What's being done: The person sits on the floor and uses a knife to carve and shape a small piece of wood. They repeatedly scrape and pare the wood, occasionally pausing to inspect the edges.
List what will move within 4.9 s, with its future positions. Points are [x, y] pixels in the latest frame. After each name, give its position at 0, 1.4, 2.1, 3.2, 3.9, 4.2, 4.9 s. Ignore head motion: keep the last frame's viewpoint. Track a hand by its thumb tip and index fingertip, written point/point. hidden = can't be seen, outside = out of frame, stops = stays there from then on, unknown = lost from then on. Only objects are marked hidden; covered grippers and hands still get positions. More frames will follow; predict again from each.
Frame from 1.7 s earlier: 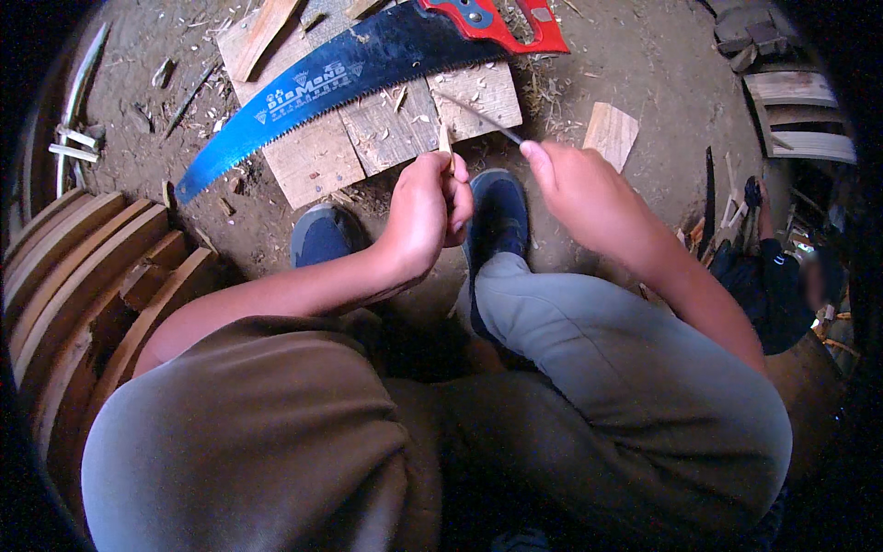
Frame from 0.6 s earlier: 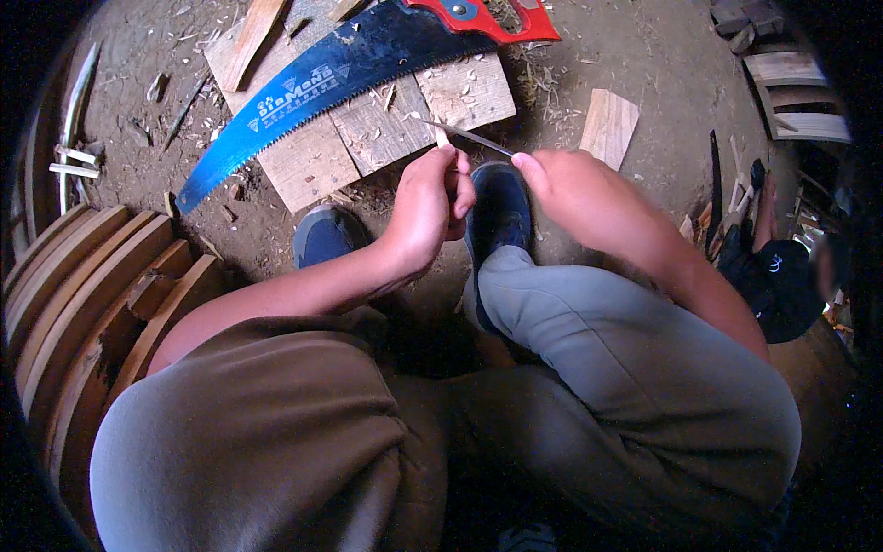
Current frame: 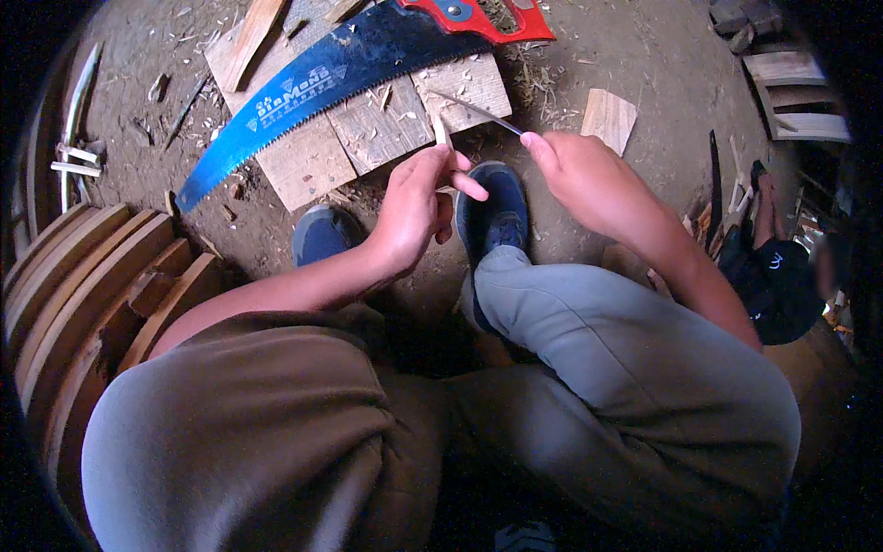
curved carving knife: [498, 120] [502, 141] [505, 138] [501, 139] [503, 144] [496, 140] [503, 148]
left hand: [437, 148]/[465, 167] [451, 136]/[472, 162] [457, 136]/[481, 158] [459, 141]/[475, 167] [458, 147]/[473, 170] [451, 150]/[464, 167] [445, 150]/[461, 165]
right hand: [532, 138]/[549, 170] [540, 157]/[562, 180] [537, 153]/[559, 186] [537, 159]/[560, 180] [538, 164]/[566, 188] [520, 158]/[544, 176] [533, 165]/[559, 191]

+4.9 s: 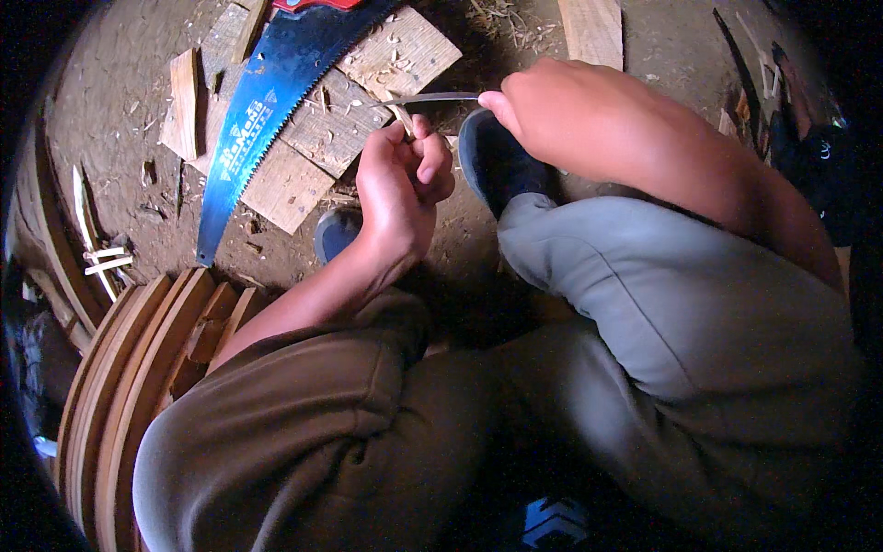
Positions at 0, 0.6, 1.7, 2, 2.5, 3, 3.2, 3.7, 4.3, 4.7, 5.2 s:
curved carving knife: [454, 97] [449, 92] [439, 80] [431, 54] [440, 83] [435, 64] [415, 64] [415, 61] [386, 64] [420, 91] [445, 109]
small pale wooden peg: [404, 119] [401, 120] [401, 115] [391, 119] [385, 116] [390, 121] [385, 124] [389, 128] [390, 124] [382, 122] [388, 126]
left hand: [400, 125]/[420, 132] [399, 126]/[417, 134] [406, 123]/[417, 137] [390, 132]/[403, 144] [382, 126]/[406, 145] [380, 124]/[411, 148] [379, 127]/[408, 153] [383, 135]/[405, 167] [402, 135]/[427, 159] [391, 132]/[413, 170] [404, 129]/[428, 164]
right hand: [490, 102]/[541, 117] [483, 98]/[532, 111] [470, 96]/[508, 92] [478, 62]/[530, 77] [478, 84]/[530, 91] [474, 71]/[516, 77] [447, 85]/[489, 98] [400, 112]/[418, 127] [395, 114]/[411, 118] [460, 88]/[504, 100] [488, 111]/[530, 120]

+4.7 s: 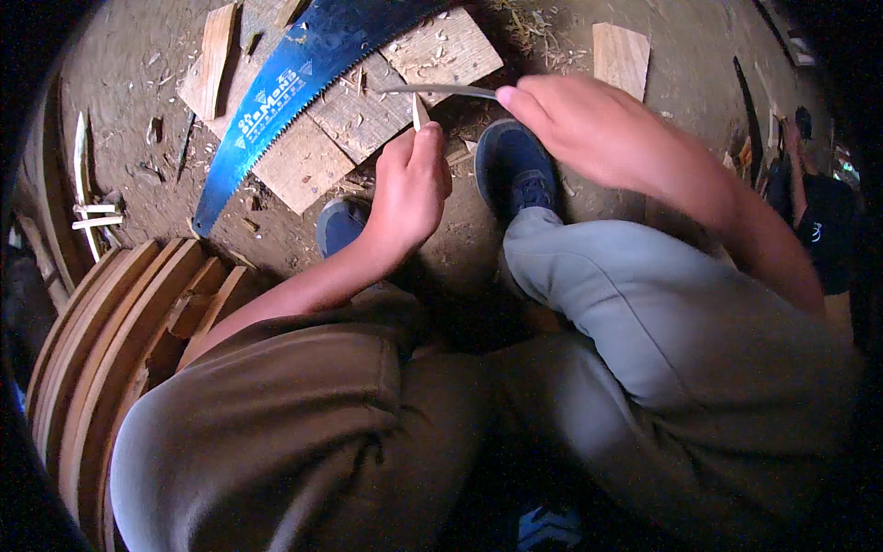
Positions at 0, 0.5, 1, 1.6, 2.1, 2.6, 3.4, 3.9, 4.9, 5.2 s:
curved carving knife: [468, 91] [487, 113] [478, 96] [466, 115] [470, 109] [469, 105] [468, 96] [470, 99] [467, 99] [467, 118]
small pale wooden peg: [419, 113] [425, 118] [423, 112] [406, 128] [416, 123] [415, 123] [421, 121] [419, 120] [415, 116] [408, 125]
left hand: [427, 125]/[440, 166] [440, 125]/[456, 163] [441, 119]/[458, 156] [420, 135]/[439, 176] [431, 139]/[445, 169] [439, 140]/[449, 169] [448, 141]/[455, 164] [437, 129]/[459, 165] [421, 125]/[440, 158] [413, 126]/[430, 161]
right hand: [510, 97]/[543, 117] [530, 124]/[563, 140] [513, 109]/[546, 114] [505, 125]/[544, 137] [508, 122]/[546, 132] [500, 119]/[540, 129] [504, 110]/[539, 110] [503, 114]/[538, 116] [504, 110]/[541, 122] [506, 124]/[541, 139]

